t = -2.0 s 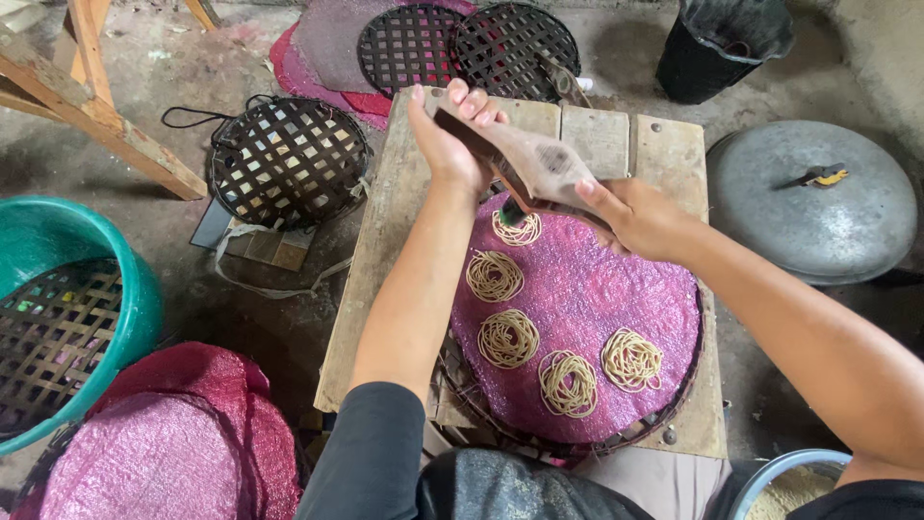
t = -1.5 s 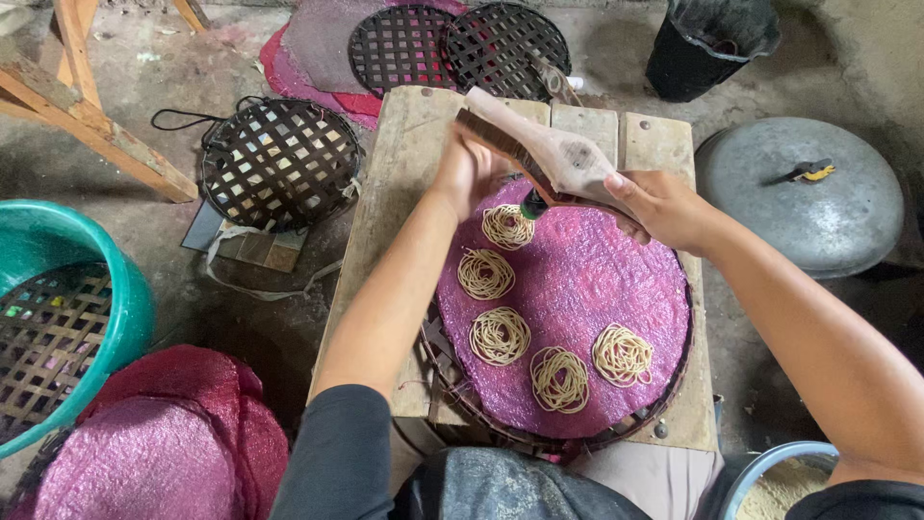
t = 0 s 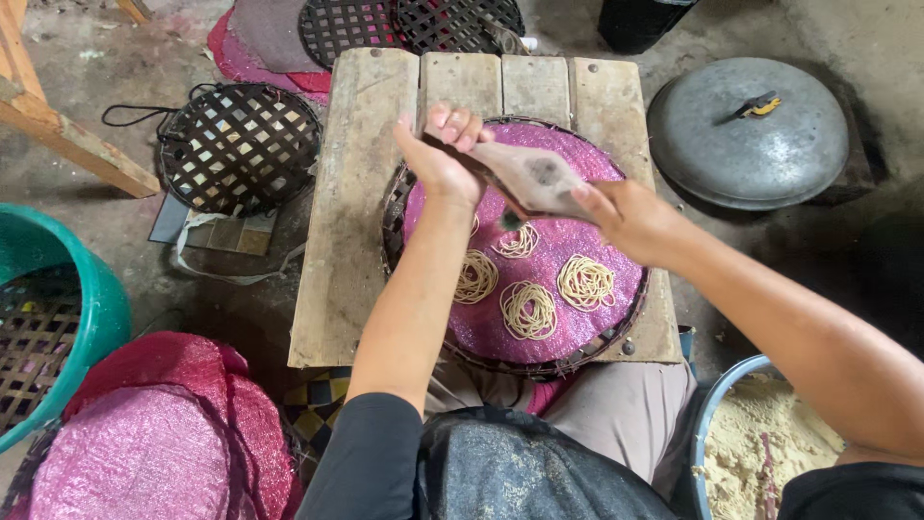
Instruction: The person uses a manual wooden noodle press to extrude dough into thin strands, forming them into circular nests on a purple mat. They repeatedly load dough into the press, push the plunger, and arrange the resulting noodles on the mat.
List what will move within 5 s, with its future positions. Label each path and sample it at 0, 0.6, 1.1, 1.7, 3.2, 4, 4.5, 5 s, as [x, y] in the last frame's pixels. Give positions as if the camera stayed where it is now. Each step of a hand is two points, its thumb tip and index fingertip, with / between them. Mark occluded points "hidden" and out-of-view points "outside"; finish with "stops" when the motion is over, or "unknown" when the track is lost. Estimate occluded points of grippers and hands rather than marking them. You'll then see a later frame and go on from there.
wooden press plunger half with white piston: [534, 176] [576, 163] [629, 146] [559, 447] [388, 222] [404, 199] [621, 298] [664, 354]
wooden press barrel half with green nozzle: [505, 199] [550, 191] [597, 167] [487, 432] [342, 314] [358, 309] [534, 347] [575, 377]
loose noodle nest: [515, 240] [515, 240] [515, 240] [515, 240] [517, 258] [856, 303] hidden hidden
left hand: [407, 113]/[439, 132] [461, 134]/[518, 151] [498, 207]/[495, 160] [535, 444]/[539, 427] [386, 331]/[391, 314] [415, 320]/[415, 301] [560, 393]/[571, 376] [585, 419]/[589, 408]
right hand: [582, 193]/[579, 199] [619, 177]/[613, 204] [671, 177]/[644, 210] [602, 448]/[594, 371] [522, 259]/[527, 247] [897, 336]/[919, 318] [857, 435]/[912, 416] [691, 445]/[692, 421]

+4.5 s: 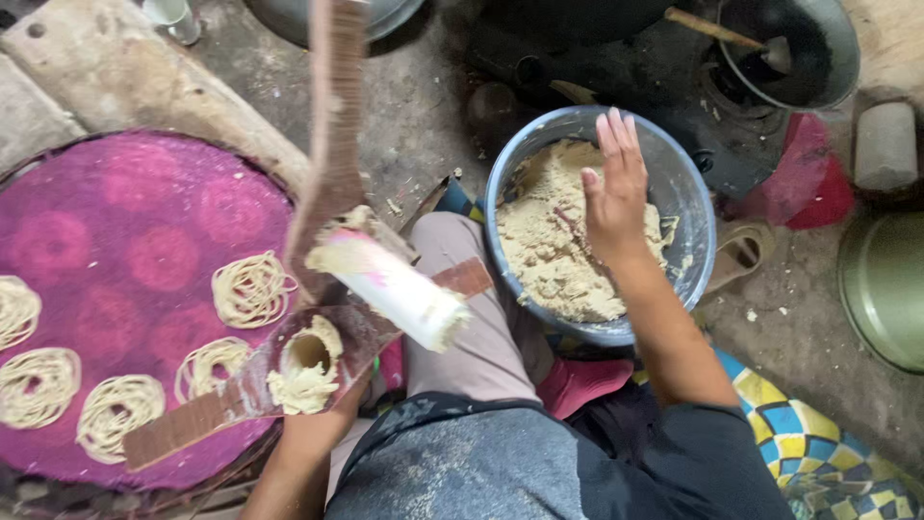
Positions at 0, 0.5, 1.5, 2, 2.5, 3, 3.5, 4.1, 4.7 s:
wooden press plunger half with white piston: [339, 238] [431, 234] [499, 182] [513, 154] [598, 191] [557, 161] [530, 152] [564, 141] [544, 141]
wooden press barrel half with green nozzle: [306, 361] [382, 328] [456, 271] [476, 228] [547, 234] [501, 209] [481, 206] [501, 208] [491, 211]
thin reddish wooden dough stick: [580, 238] [580, 238] [578, 238] [561, 284] [686, 220] [664, 221] [670, 207] [677, 202] [652, 203]
left hand: [369, 366]/[363, 345] [419, 350]/[416, 337] [491, 274]/[481, 238] [507, 229]/[495, 197] [543, 236]/[552, 197] [524, 235]/[519, 189] [512, 228]/[506, 186] [513, 203]/[512, 161] [503, 206]/[503, 158]
right hand: [583, 172]/[598, 125] [519, 270]/[507, 251] [572, 261]/[568, 231] [559, 285]/[553, 280] [633, 240]/[633, 230] [650, 222]/[645, 213] [622, 217]/[622, 212] [650, 215]/[657, 208] [643, 222]/[640, 204]

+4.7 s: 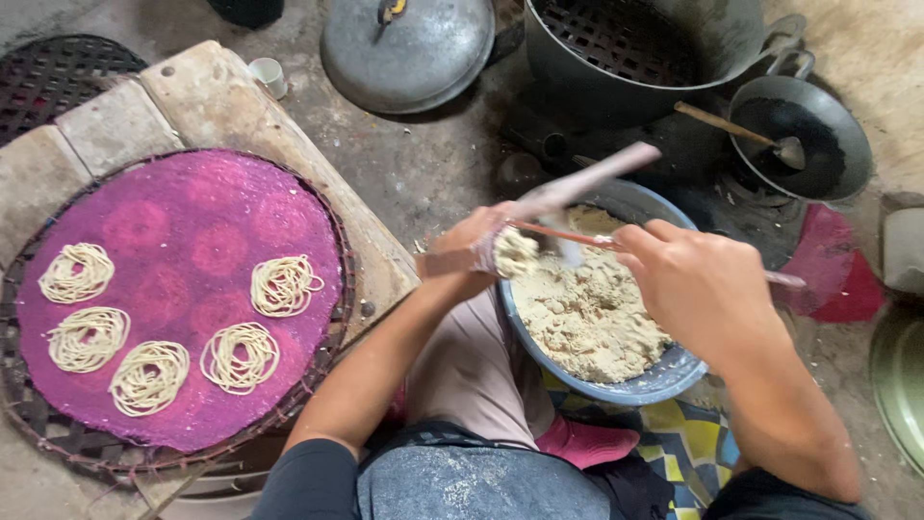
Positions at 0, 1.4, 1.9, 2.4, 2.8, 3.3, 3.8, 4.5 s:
wooden press plunger half with white piston: [556, 195] [510, 141] [472, 243] [346, 261] [225, 402] [218, 403] [170, 272] [189, 209]
wooden press barrel half with green nozzle: [504, 251] [482, 207] [373, 362] [263, 457] [236, 405] [239, 408] [143, 356] [184, 263]
thin reddish wooden dough stick: [642, 250] [620, 265] [596, 287] [559, 320] [513, 363] stops
left hand: [515, 248]/[519, 206] [510, 223]/[494, 193] [401, 405]/[414, 349] [298, 477]/[295, 426] [277, 419]/[257, 389] [293, 424]/[280, 373] outside outside
right hand: [636, 268]/[635, 254] [619, 299]/[623, 273] [519, 233]/[447, 219] [379, 254]/[327, 165] [258, 426]/[178, 390] [262, 418]/[195, 301] [262, 257]/[312, 324] [237, 206]/[325, 236]

